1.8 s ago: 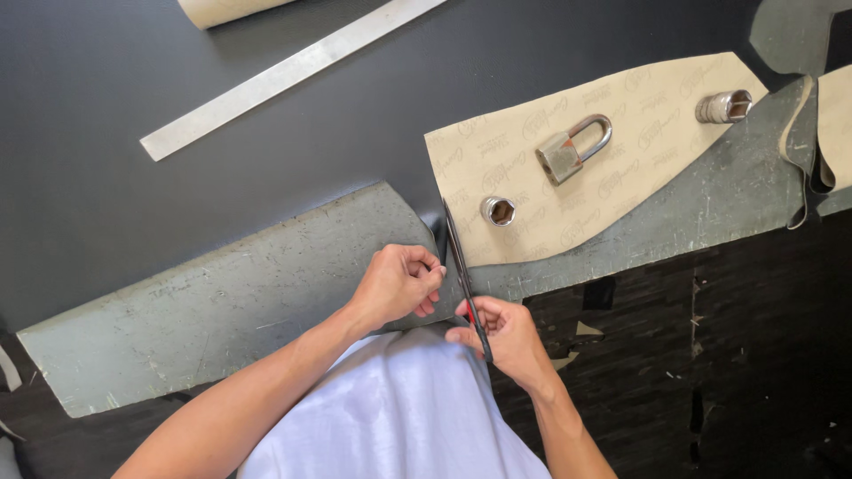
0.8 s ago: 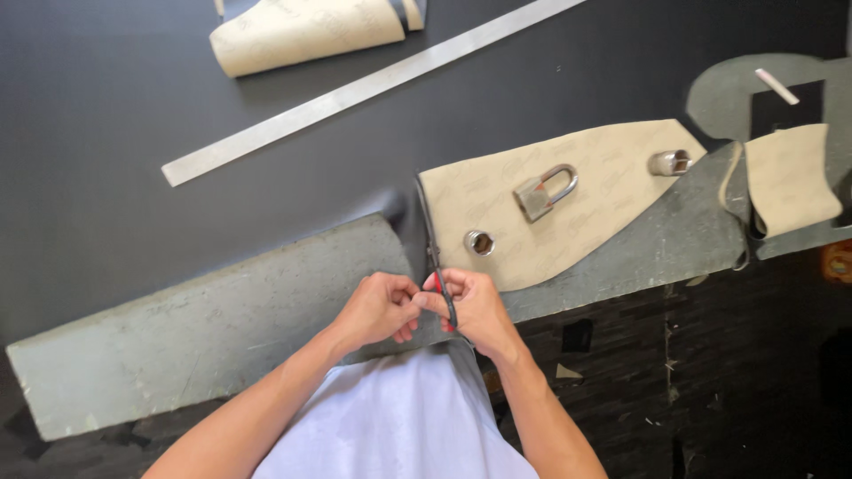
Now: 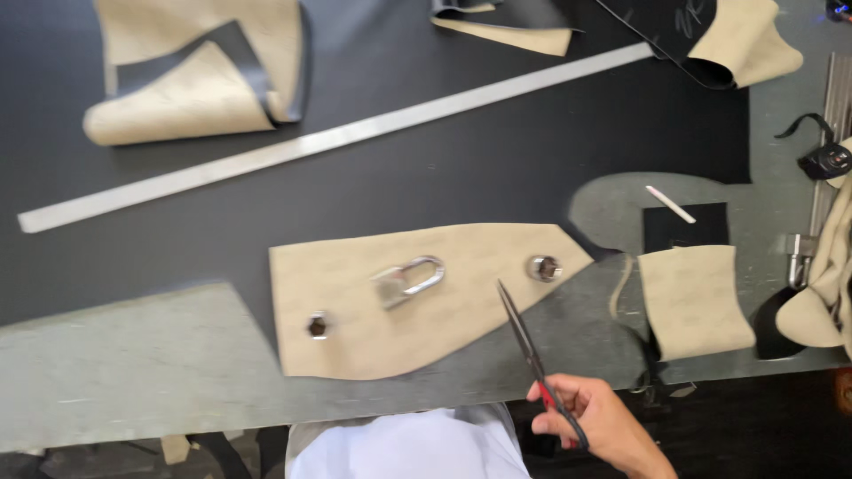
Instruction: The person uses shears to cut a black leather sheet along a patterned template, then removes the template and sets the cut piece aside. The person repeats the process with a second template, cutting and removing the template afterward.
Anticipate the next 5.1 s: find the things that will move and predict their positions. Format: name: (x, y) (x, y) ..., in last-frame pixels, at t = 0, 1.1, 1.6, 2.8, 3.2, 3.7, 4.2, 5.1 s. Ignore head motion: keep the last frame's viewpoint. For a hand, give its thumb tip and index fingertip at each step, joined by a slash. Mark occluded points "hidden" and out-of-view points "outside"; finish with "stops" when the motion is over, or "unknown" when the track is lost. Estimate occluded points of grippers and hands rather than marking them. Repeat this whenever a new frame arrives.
shears with red and black handles: (535, 366) (639, 220) (633, 219) (562, 207) (536, 204) (510, 205) (473, 211) (397, 221)
left hand: (450, 475)/(455, 442) (573, 271)/(556, 229) (566, 275)/(554, 237) (565, 277)/(547, 246) (564, 274)/(545, 247) (562, 275)/(542, 250) (541, 278)/(502, 255) (347, 275)/(313, 253)
right hand: (532, 425)/(531, 400) (675, 250)/(663, 240) (668, 247)/(658, 232) (595, 235)/(587, 220) (569, 234)/(560, 215) (540, 235)/(531, 214) (499, 241)/(494, 218) (421, 258)/(425, 234)

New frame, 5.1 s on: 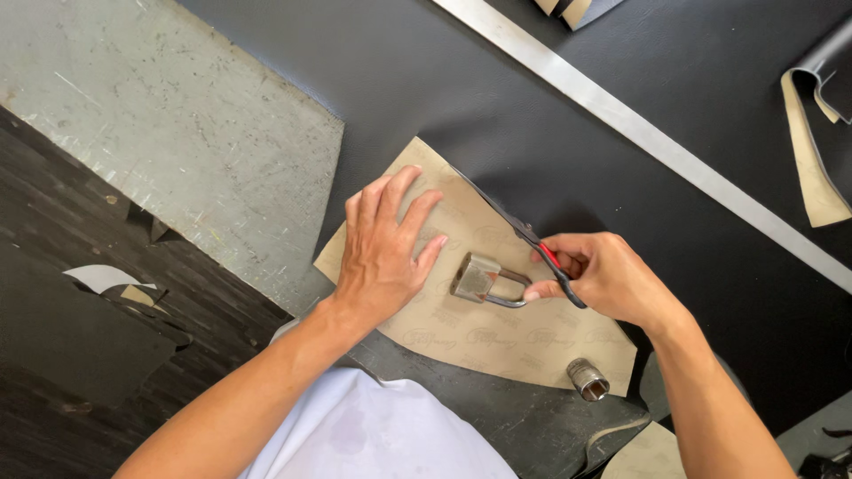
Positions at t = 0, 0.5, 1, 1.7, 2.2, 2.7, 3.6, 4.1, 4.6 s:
shears with red and black handles: (527, 234) (507, 212) (489, 201) (412, 217) (672, 454) outside (706, 425) (725, 414) (782, 448)
thin leather offcut strip: (595, 436) (595, 436) (595, 436) (595, 436) (595, 436) (603, 428) (603, 425) (541, 407) outside
left hand: (441, 242)/(437, 195) (437, 239)/(433, 198) (389, 252)/(363, 197) (287, 234)/(235, 191) (630, 454)/(658, 439) (648, 424)/(660, 419) (664, 405)/(646, 399) (560, 441)/(541, 429) (462, 463)/(453, 452)
right hand: (521, 297)/(535, 268) (500, 271)/(516, 244) (493, 274)/(501, 238) (433, 309)/(468, 264) outside/(659, 472) outside outside/(702, 452) outside/(733, 446) outside/(799, 478)

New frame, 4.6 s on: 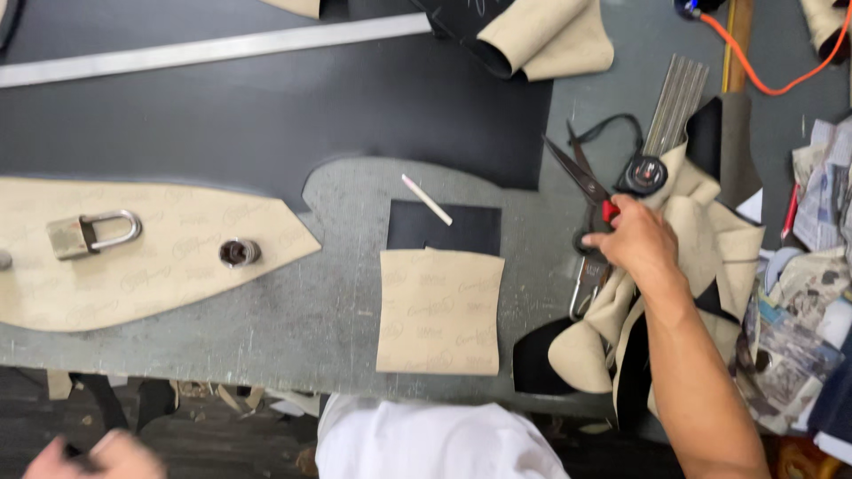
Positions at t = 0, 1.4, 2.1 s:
small beige and black leather pieces: (439, 313) (505, 211) (774, 208)
left hand: (141, 397)/(108, 388) (539, 316)/(553, 261) (398, 214)/(403, 193)
right hand: (584, 238)/(616, 201) (538, 236)/(531, 219) (780, 215)/(826, 215)

